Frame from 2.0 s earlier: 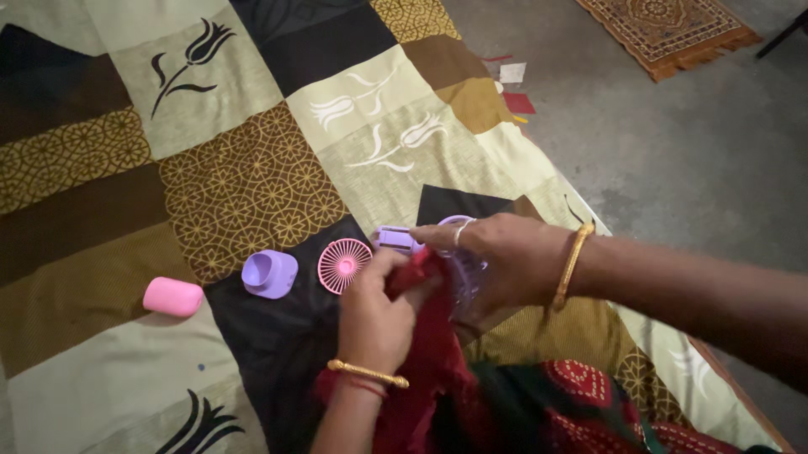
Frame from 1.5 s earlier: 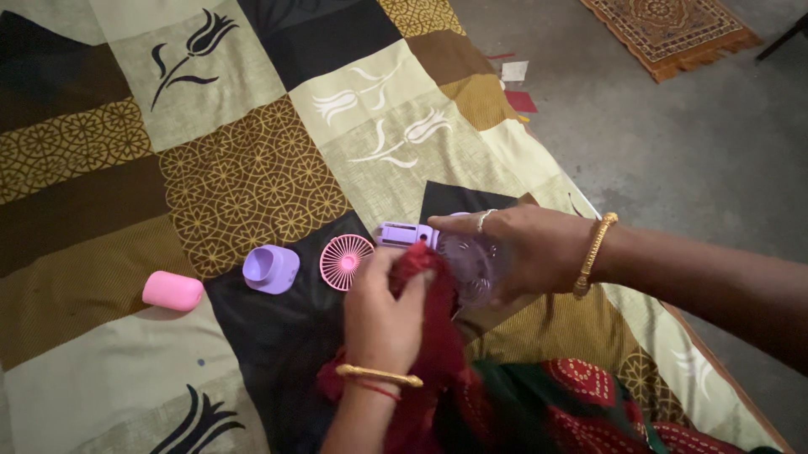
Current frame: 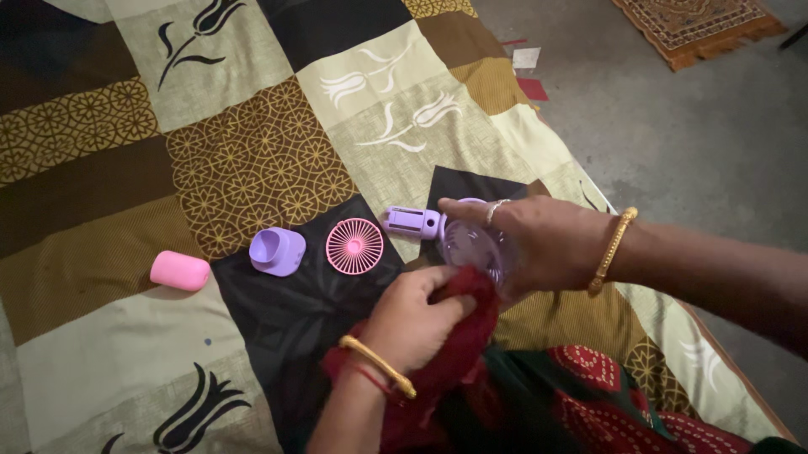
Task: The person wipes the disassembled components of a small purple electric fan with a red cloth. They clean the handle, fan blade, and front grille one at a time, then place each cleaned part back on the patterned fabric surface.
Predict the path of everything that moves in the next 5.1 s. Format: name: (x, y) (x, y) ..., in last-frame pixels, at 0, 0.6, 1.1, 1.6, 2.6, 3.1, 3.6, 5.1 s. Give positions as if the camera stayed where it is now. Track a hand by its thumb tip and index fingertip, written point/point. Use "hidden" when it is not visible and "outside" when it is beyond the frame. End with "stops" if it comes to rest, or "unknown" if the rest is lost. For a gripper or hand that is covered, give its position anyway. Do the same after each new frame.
red cloth: (452, 347) (436, 347) (437, 332) (455, 333) (480, 329) (450, 331) (451, 325) (449, 334)
purple fan head with blades: (472, 252) (468, 256) (476, 260) (468, 255) (472, 254) (474, 261) (481, 259) (482, 266)
left hand: (469, 302)/(474, 285) (442, 291)/(449, 266) (442, 268)/(444, 244) (464, 284)/(449, 265) (481, 295)/(480, 281) (432, 265)/(437, 252) (435, 259)/(422, 251) (437, 258)/(428, 251)
right hand: (499, 306)/(445, 192) (490, 304)/(436, 198) (480, 308)/(424, 205) (485, 307)/(422, 203) (490, 310)/(437, 201) (490, 318)/(423, 209) (489, 314)/(427, 211) (487, 304)/(423, 196)

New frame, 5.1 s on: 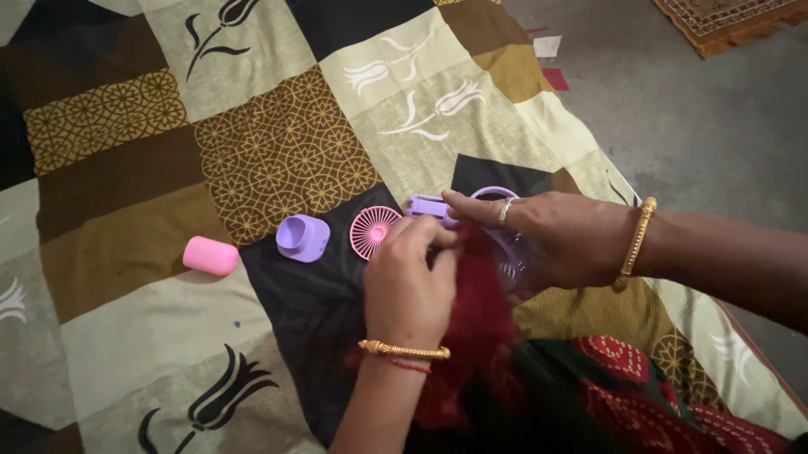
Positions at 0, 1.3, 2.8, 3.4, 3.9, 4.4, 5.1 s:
red cloth: (470, 322) (447, 322) (457, 337) (457, 337) (460, 329) (470, 317) (469, 326)
purple fan head with blades: (502, 256) (504, 249) (488, 259) (484, 257) (487, 255) (487, 253) (485, 248)
left hand: (457, 247)/(449, 240) (439, 256)/(440, 242) (452, 250)/(445, 244) (451, 240)/(442, 228) (451, 254)/(446, 246) (458, 241)/(438, 251) (460, 246)/(455, 238)
right hand: (507, 294)/(444, 187) (520, 299)/(450, 211) (493, 306)/(449, 228) (490, 307)/(441, 230) (492, 309)/(444, 224) (502, 305)/(453, 221) (501, 302)/(452, 226)

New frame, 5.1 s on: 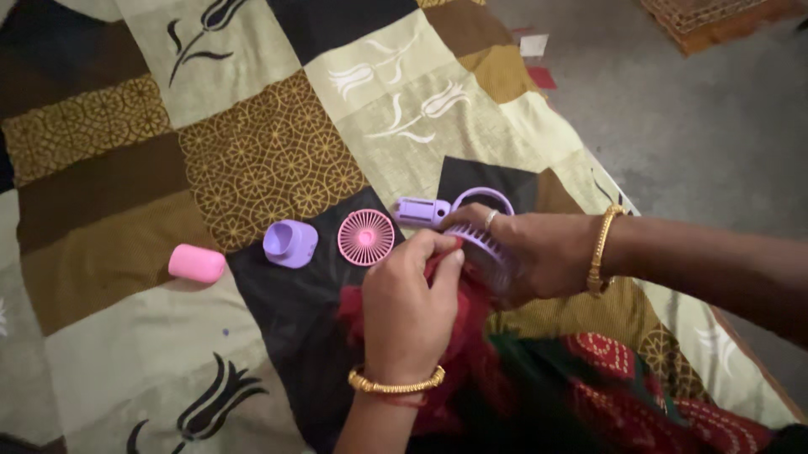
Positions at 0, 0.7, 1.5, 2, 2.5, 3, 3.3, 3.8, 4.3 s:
red cloth: (462, 334) (453, 350) (460, 371) (472, 370) (465, 342) (422, 348) (390, 342) (388, 336) (365, 301)
purple fan head with blades: (477, 255) (473, 257) (476, 276) (473, 273) (469, 264) (474, 267) (474, 271) (482, 264) (539, 248)
left hand: (452, 254)/(447, 246) (448, 269)/(446, 263) (458, 305)/(472, 297) (473, 312)/(480, 318) (454, 275)/(481, 274) (405, 297)/(414, 290) (357, 270)/(416, 264) (352, 277)/(411, 272) (310, 244)/(325, 220)
right hand: (494, 310)/(445, 233) (492, 309)/(439, 233) (506, 334)/(442, 234) (507, 322)/(438, 229) (497, 309)/(430, 229) (494, 319)/(440, 223) (493, 315)/(447, 227) (486, 323)/(457, 226) (528, 224)/(511, 124)

